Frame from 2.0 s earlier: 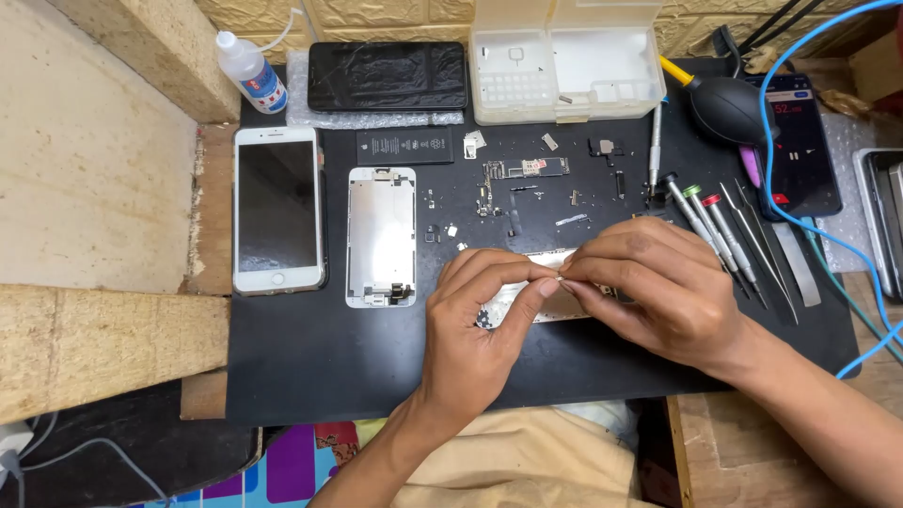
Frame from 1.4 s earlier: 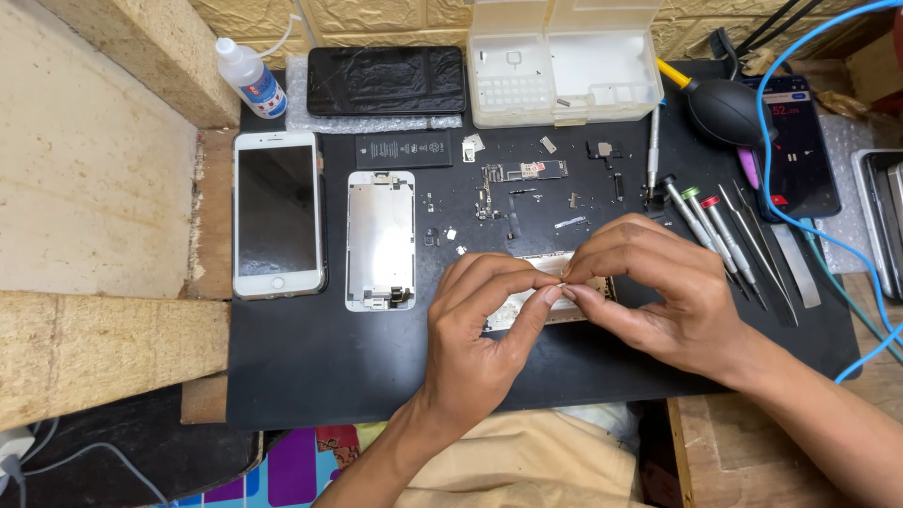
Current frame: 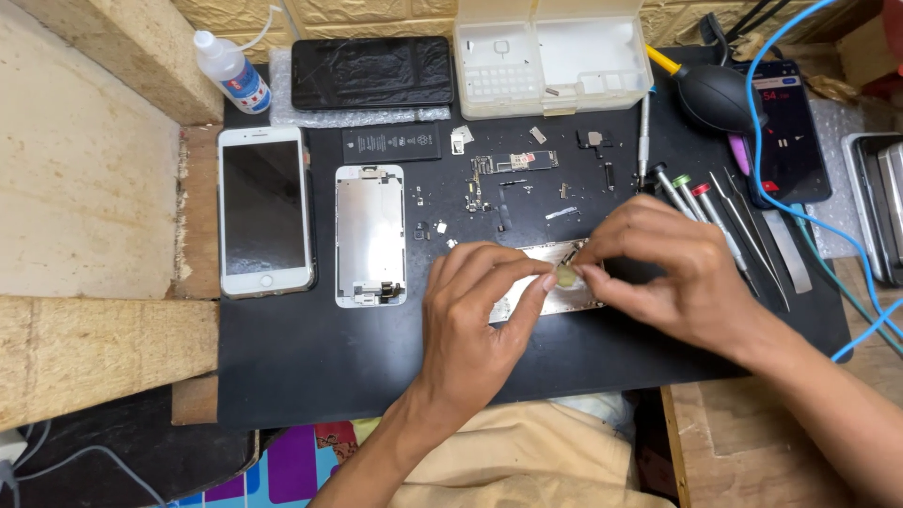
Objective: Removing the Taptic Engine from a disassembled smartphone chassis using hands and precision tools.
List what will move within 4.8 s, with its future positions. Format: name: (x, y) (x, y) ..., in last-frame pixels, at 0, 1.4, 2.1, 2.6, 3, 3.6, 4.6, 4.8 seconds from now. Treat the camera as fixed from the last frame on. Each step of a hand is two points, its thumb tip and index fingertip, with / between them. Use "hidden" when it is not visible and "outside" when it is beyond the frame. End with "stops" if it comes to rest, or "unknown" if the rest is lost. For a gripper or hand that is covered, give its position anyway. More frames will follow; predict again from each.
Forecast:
tiny metal phone part: (569, 268) (562, 249) (559, 249) (553, 273) (551, 284) (548, 276) stops
left hand: (549, 278)/(548, 273) (537, 277)/(536, 251) (537, 281)/(537, 252) (545, 276)/(545, 277) (542, 280)/(540, 289) (529, 275)/(544, 270) stops
right hand: (574, 269)/(583, 266) (574, 254)/(575, 255) (565, 250)/(570, 245) (566, 282)/(567, 271) (561, 285)/(565, 279) (565, 279)/(575, 283) (566, 276)/(574, 273) (563, 277)/(571, 273)

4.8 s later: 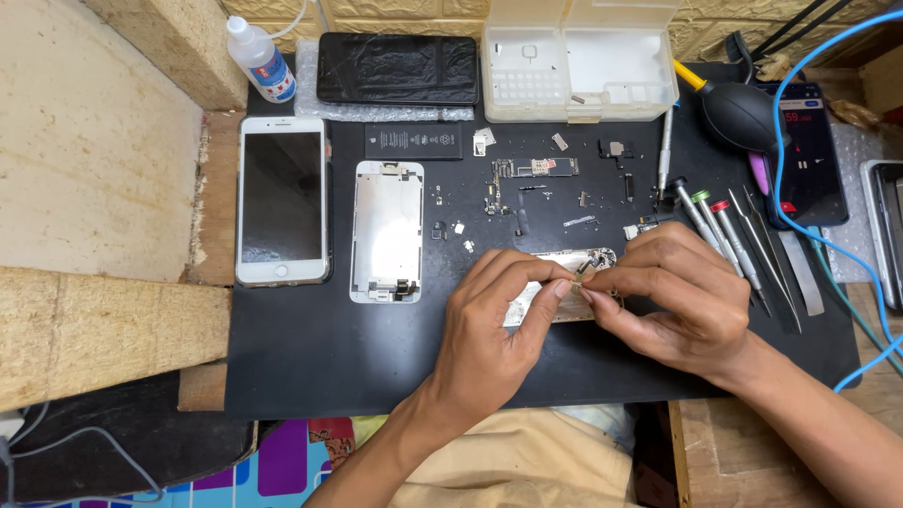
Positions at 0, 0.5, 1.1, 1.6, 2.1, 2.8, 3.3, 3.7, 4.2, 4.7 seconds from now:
tiny metal phone part: (577, 284) (578, 282) (584, 260) (581, 258) (583, 257) stops
left hand: (561, 281)/(567, 281) (562, 281)/(564, 281) (551, 283)/(553, 252) (553, 291)/(550, 262) (563, 251)/(569, 250) (566, 247)/(564, 249) (566, 246)/(564, 252) (569, 246)/(565, 244) (565, 249)/(565, 249) (571, 248)/(554, 256)
right hand: (587, 285)/(594, 282) (587, 283)/(591, 281) (587, 255)/(592, 255) (585, 253)/(590, 255) (588, 256)/(594, 256) (599, 255)/(597, 250) (595, 255)/(594, 249) (592, 254)/(594, 246) (588, 259)/(595, 253) (595, 259)/(594, 257)

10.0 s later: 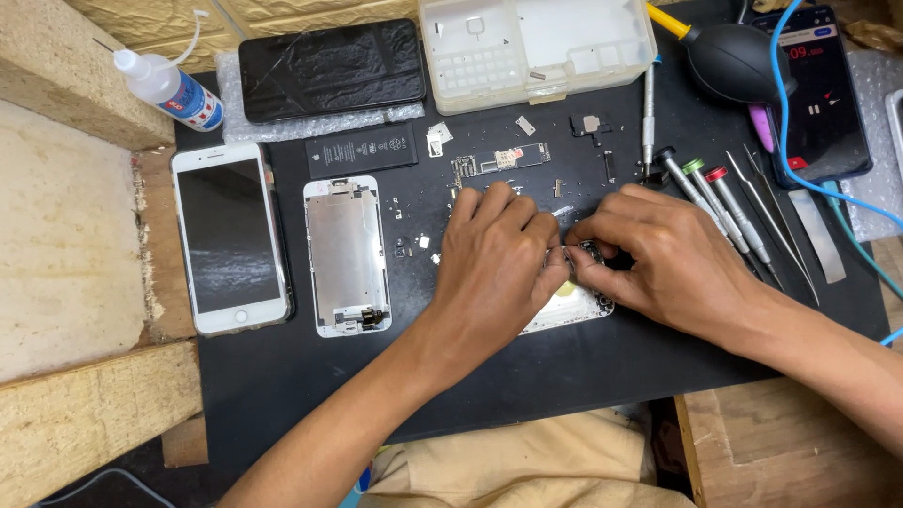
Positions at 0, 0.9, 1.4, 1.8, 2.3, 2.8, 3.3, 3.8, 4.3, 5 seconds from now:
tiny metal phone part: (564, 248) (557, 252) (559, 253) (547, 254) (538, 256) (534, 258) (534, 260) (546, 229) (552, 222) (556, 232)
silver phone chassis: (543, 289) (539, 294) (537, 294) (533, 295) (526, 296) stops
left hand: (558, 243)/(539, 245) (547, 243)/(547, 245) (535, 251)/(548, 249) (532, 251)/(538, 249) (524, 246)/(532, 250) (522, 251)/(529, 252) (522, 235)/(524, 241) (532, 222)/(542, 250) (540, 223)/(546, 236) (548, 235)/(554, 238)
right hand: (571, 256)/(572, 239) (568, 253)/(579, 243) (571, 257)/(574, 242) (560, 264)/(562, 251) (557, 266)/(561, 263) (547, 268)/(546, 261) (543, 274)/(547, 268) (553, 234)/(551, 226) (563, 222)/(559, 213) (562, 235)/(565, 228)

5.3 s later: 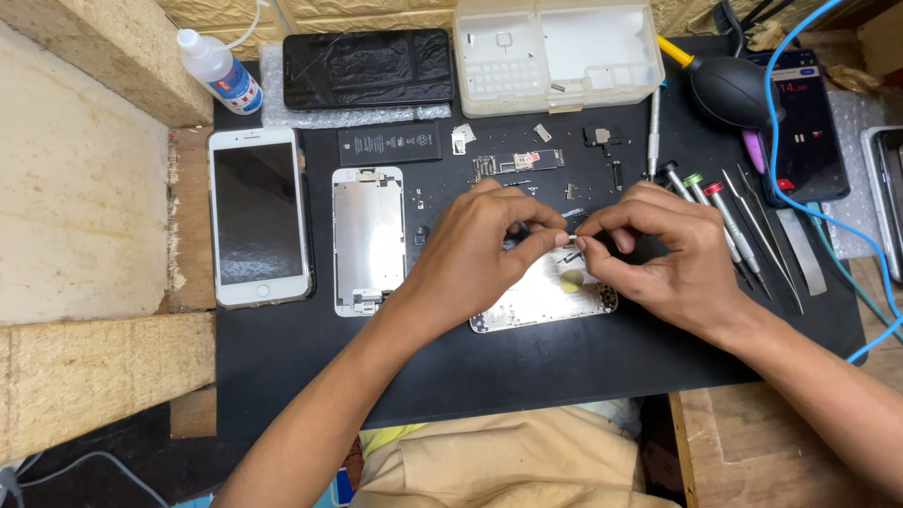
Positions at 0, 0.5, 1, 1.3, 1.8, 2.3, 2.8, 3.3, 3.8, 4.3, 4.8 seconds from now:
tiny metal phone part: (573, 237) (563, 253) (559, 250) (561, 250) (559, 249) stops
left hand: (565, 238)/(565, 235) (537, 238)/(548, 234) (540, 247)/(549, 247) (543, 246)/(541, 258) (542, 245)/(541, 254) (537, 243)/(542, 249) (541, 245)/(544, 251) (541, 248)/(540, 255) (542, 246)/(542, 253) (540, 242)/(541, 249) (535, 239)/(536, 251)
right hand: (578, 239)/(581, 233) (569, 252)/(572, 253) (565, 253)/(569, 254) (568, 252)/(574, 251) (566, 253)/(571, 243) (564, 255)/(568, 246) (565, 255)/(569, 244) (563, 254)/(571, 251) (563, 258)/(564, 246) (563, 256)/(568, 253) (559, 257)/(567, 253)

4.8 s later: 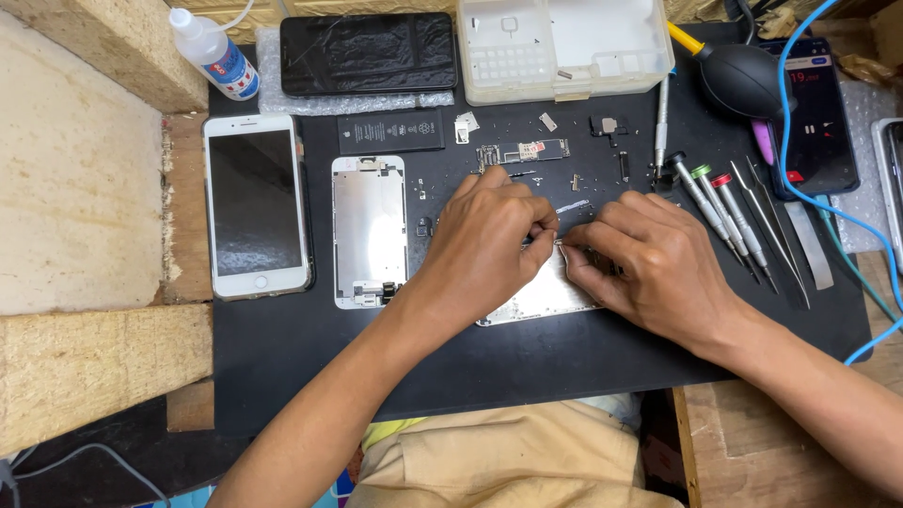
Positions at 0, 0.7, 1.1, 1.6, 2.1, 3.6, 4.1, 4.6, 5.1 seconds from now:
right hand: (564, 248)/(573, 245) (567, 259)/(575, 251) (571, 246)/(577, 241) (572, 246)/(576, 237) (571, 246)/(573, 236) (569, 243)/(591, 248) (570, 248)/(588, 247) (569, 242)/(589, 244) (566, 247)/(580, 245)

